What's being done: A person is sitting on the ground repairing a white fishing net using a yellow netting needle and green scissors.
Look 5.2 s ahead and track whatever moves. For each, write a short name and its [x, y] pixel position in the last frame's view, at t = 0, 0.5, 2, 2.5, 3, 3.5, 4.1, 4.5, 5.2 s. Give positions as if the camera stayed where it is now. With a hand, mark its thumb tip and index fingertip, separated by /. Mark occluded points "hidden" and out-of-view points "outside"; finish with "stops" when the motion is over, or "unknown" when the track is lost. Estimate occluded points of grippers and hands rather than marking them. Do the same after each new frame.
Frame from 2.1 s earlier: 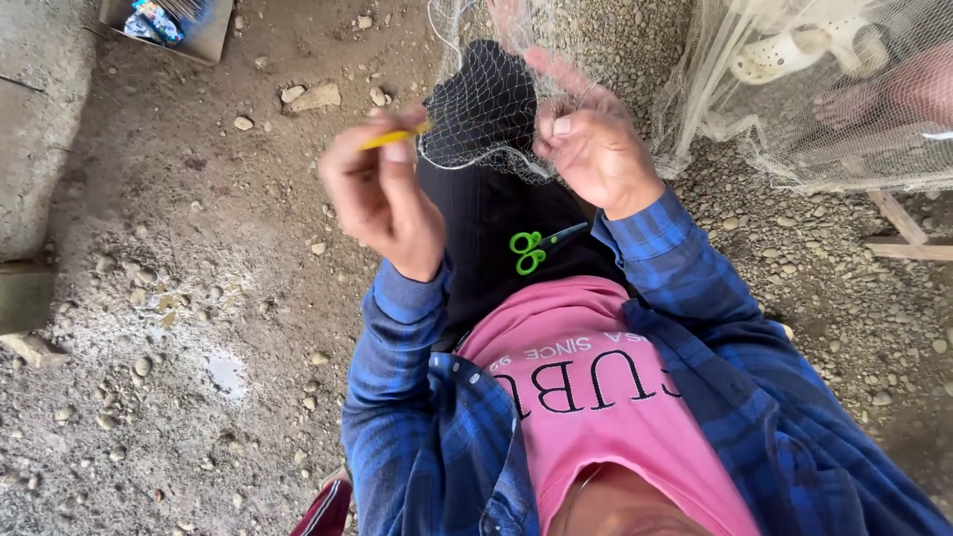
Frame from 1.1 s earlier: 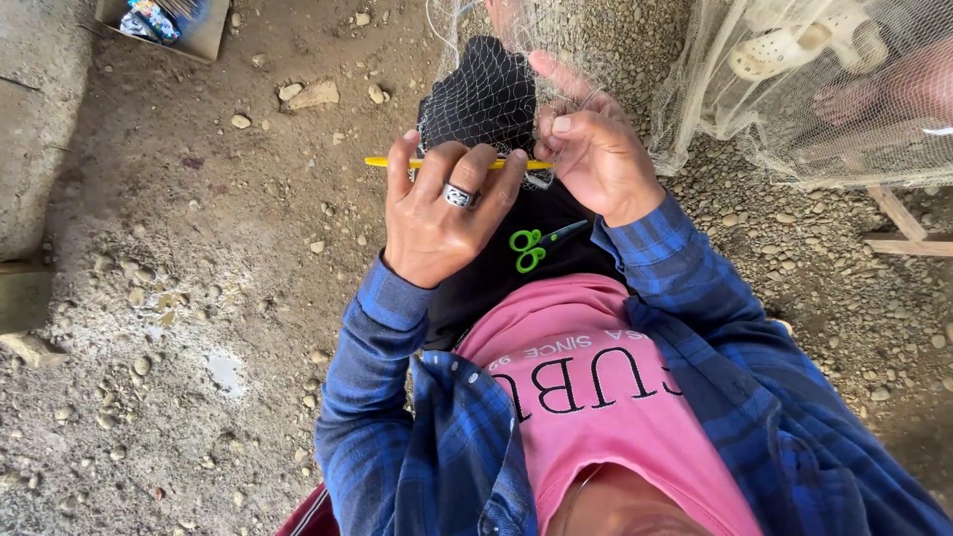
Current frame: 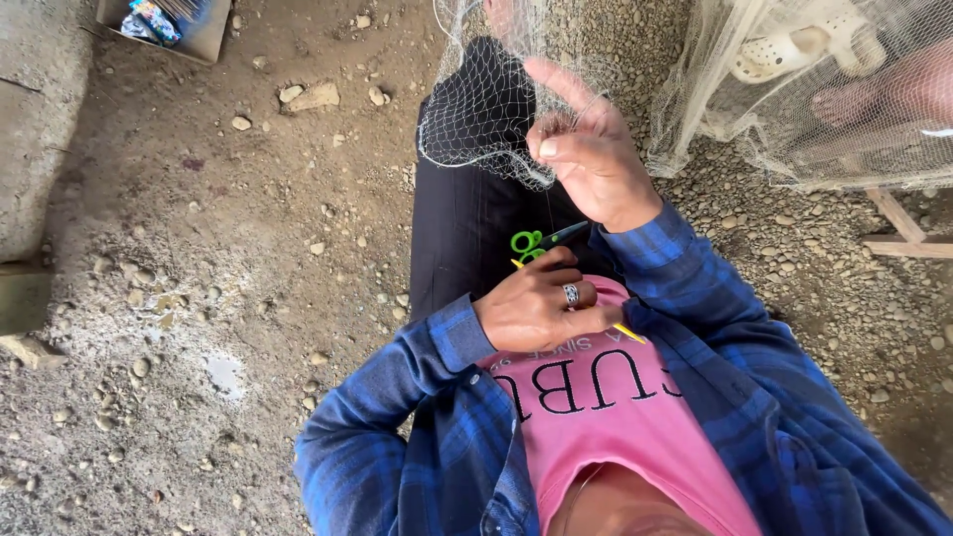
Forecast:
yellow netting needle: [578, 302] [586, 311] [514, 185] [442, 158] [545, 211] [574, 305] [578, 303] [486, 222] [467, 217]
left hand: [595, 314]/[617, 307] [603, 332]/[620, 322] [528, 190]/[531, 178] [500, 157]/[514, 134] [575, 261]/[589, 246] [593, 324]/[611, 316] [591, 316]/[613, 306] [474, 218]/[482, 212] [455, 178]/[459, 189]
right hand: [544, 154]/[530, 64] [540, 156]/[534, 63] [542, 144]/[547, 40] [548, 142]/[543, 48] [544, 159]/[532, 64] [543, 160]/[537, 65] [563, 136]/[554, 68] [588, 100]/[590, 82] [610, 82]/[610, 69]

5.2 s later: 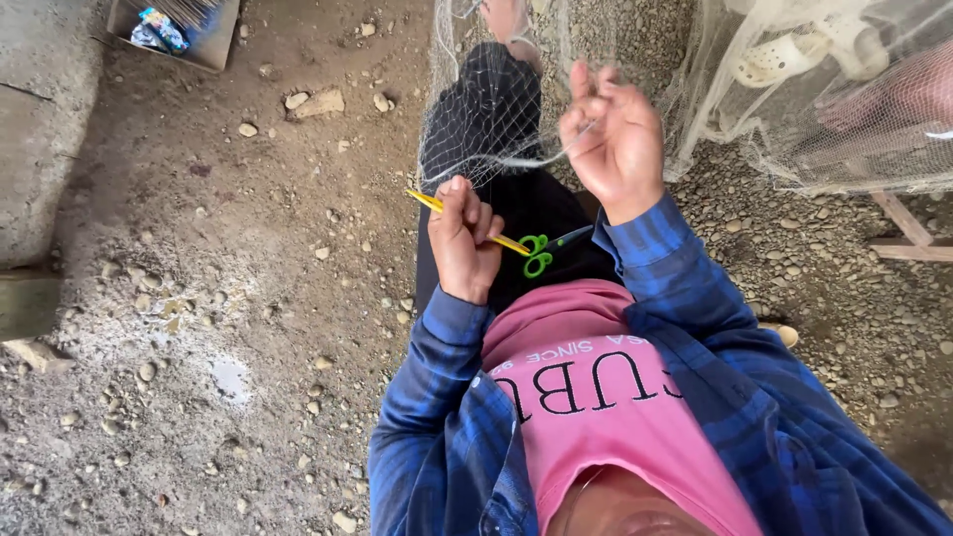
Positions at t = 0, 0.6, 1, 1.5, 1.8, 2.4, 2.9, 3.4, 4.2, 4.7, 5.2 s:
yellow netting needle: [469, 222] [506, 234] [499, 235] [562, 282] [651, 306] [653, 313] [646, 319] [531, 157] [556, 130] [629, 111] [719, 267]
white fishing net: [514, 97] [517, 101] [527, 92] [534, 90] [541, 89] [542, 87] [545, 86] [553, 82] [559, 73] [543, 76] [550, 82]
left hand: [457, 184]/[461, 194] [500, 195]/[503, 200] [480, 219]/[486, 190] [594, 293]/[603, 280] [684, 316]/[711, 316] [676, 320]/[707, 314] [666, 327]/[701, 322] [534, 160]/[540, 139] [564, 132]/[579, 105] [664, 135]/[686, 118] [768, 280]/[790, 289]
right hand: [608, 88]/[607, 75] [600, 97]/[600, 95] [607, 97]/[604, 88] [626, 93]/[623, 82] [628, 101]/[627, 83] [598, 136]/[627, 167] [592, 138]/[612, 78] [640, 104]/[651, 91] [634, 108]/[642, 92] [617, 118]/[621, 92] [631, 114]/[639, 99]

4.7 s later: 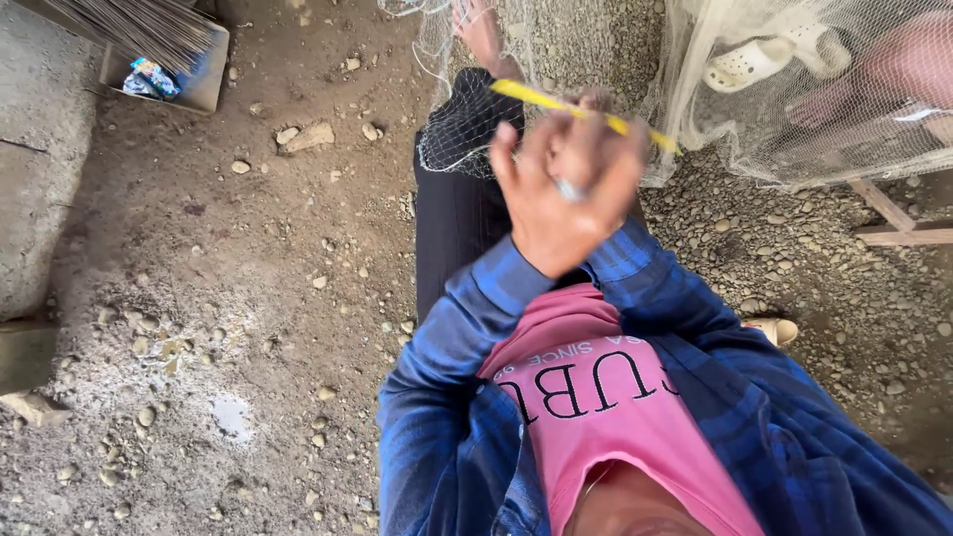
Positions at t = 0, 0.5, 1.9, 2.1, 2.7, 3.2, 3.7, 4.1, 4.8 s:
yellow netting needle: [585, 116] [688, 258] [481, 156] [484, 153] [502, 132] [553, 100] [537, 76] [453, 115] [496, 168]
white fishing net: [503, 89] [512, 95] [526, 86] [526, 86] [522, 78] [503, 75] [511, 82] [511, 82] [506, 93]
left hand: [622, 136]/[639, 118] [736, 266]/[756, 273] [512, 153]/[521, 125] [514, 155]/[526, 124] [527, 146]/[541, 114] [565, 98]/[571, 80] [529, 90]/[541, 57] [511, 120]/[531, 102] [548, 182]/[568, 169]
right hand: [578, 123]/[579, 98] [593, 118]/[599, 103] [577, 128]/[588, 49] [574, 134]/[590, 48] [559, 134]/[592, 31] [543, 120]/[588, 27] [555, 107]/[555, 37] [566, 107]/[558, 38] [547, 138]/[540, 57]

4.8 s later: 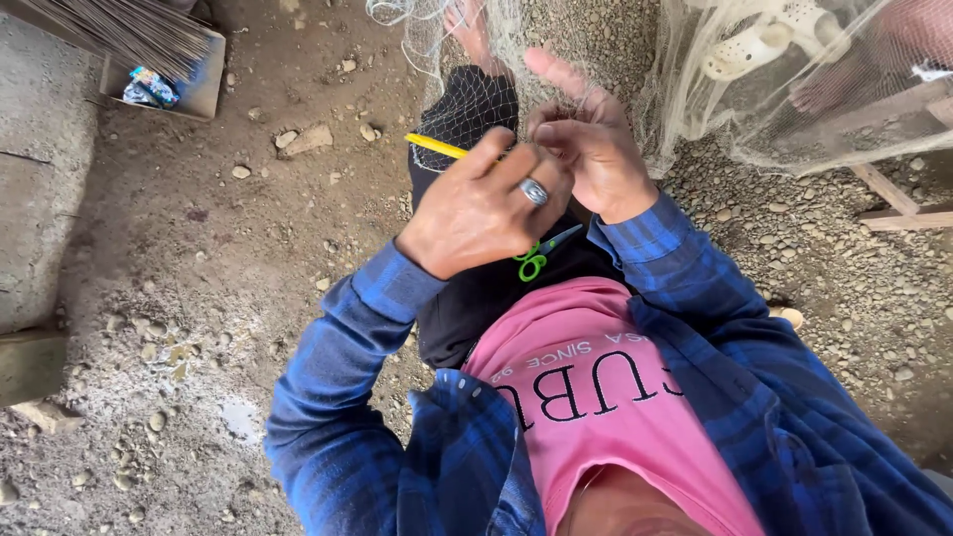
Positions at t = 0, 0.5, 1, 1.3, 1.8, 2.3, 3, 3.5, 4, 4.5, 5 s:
yellow netting needle: [488, 165] [563, 254] [595, 291] [607, 312] [614, 306] [456, 84] [452, 76] [456, 75] [494, 115] [597, 260] [615, 296]
white fishing net: [499, 89] [496, 99] [496, 101] [500, 94] [506, 89] [531, 82] [539, 84] [536, 85] [519, 78] [529, 102] [537, 105]
left hand: [541, 178]/[561, 165] [600, 299]/[609, 289] [616, 329]/[647, 317] [646, 337]/[666, 327] [680, 307]/[704, 299] [506, 112]/[532, 88] [509, 102]/[531, 87] [510, 108]/[531, 95] [543, 148]/[576, 126] [646, 307]/[650, 305] [642, 315]/[664, 310]
right hand: [540, 134]/[533, 53] [545, 139]/[534, 59] [543, 144]/[537, 58] [554, 130]/[583, 36] [561, 142]/[628, 48] [577, 121]/[585, 52] [577, 122]/[591, 52] [574, 127]/[588, 53] [567, 138]/[572, 62] [597, 145]/[603, 63] [590, 155]/[624, 67]

